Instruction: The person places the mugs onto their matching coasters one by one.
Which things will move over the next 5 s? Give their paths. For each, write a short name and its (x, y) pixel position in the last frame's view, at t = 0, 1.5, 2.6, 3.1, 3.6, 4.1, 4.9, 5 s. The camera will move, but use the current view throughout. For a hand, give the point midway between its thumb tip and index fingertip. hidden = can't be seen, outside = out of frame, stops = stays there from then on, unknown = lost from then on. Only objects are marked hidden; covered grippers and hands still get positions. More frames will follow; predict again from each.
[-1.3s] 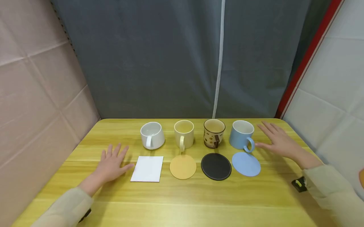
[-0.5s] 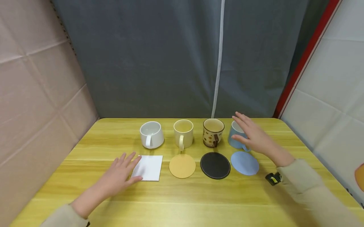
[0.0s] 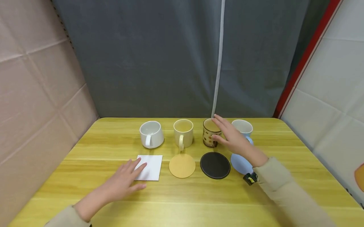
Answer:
left hand: (145, 176) (140, 189) unknown
right hand: (212, 128) (189, 133) (168, 132) (163, 132) (156, 135) (150, 137) (143, 143) (143, 143)

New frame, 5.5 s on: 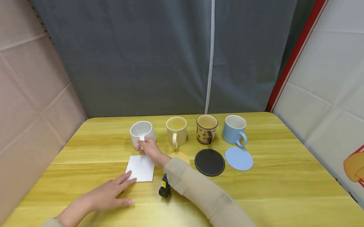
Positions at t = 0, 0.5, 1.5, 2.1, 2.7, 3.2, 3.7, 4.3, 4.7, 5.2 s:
white mug: (143, 134) (142, 137) (141, 139) (141, 142) (140, 145) (140, 146) (139, 149) (138, 151) (137, 153) (136, 155)
right hand: (136, 144) (141, 143) (145, 143) (146, 146) (146, 149) (146, 150) (147, 152) (146, 155) (146, 156) (145, 159)

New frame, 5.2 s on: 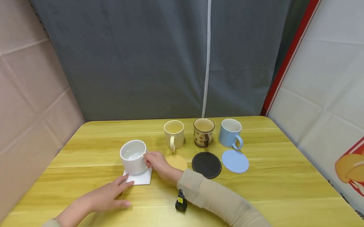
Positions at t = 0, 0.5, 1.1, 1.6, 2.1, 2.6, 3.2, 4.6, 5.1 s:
right hand: (143, 161) (143, 163) (143, 165) (143, 166) (142, 164) (153, 159) (170, 171) unknown

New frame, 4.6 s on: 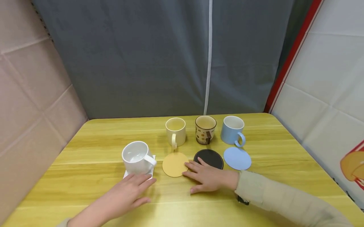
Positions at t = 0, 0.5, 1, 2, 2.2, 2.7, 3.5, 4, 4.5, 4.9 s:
left hand: (153, 192) (159, 170) (168, 156) (174, 143) (175, 142) (174, 140) stops

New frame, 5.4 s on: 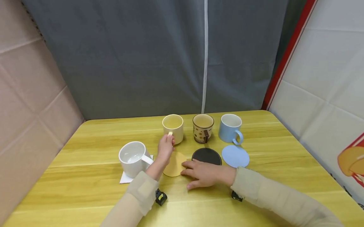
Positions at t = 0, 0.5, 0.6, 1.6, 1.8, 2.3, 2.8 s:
pale yellow mug: (173, 129) (173, 132) (173, 133) (174, 141) (173, 142) (172, 144) (171, 146)
left hand: (172, 137) (171, 142) (171, 142) (171, 151) (170, 152) (171, 154) (170, 157)

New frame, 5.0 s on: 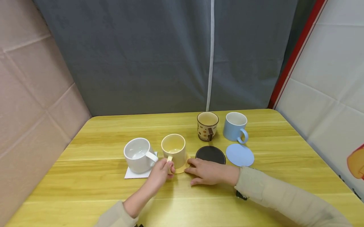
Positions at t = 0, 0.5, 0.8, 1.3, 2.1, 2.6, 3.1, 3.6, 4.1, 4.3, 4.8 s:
left hand: (172, 166) (173, 167) (173, 167) (174, 167) (172, 166) (162, 164) (166, 155) (193, 147) (212, 145) stops
right hand: (187, 180) (187, 180) (187, 180) (187, 180) (188, 178) (202, 172) (214, 174) (221, 177) stops

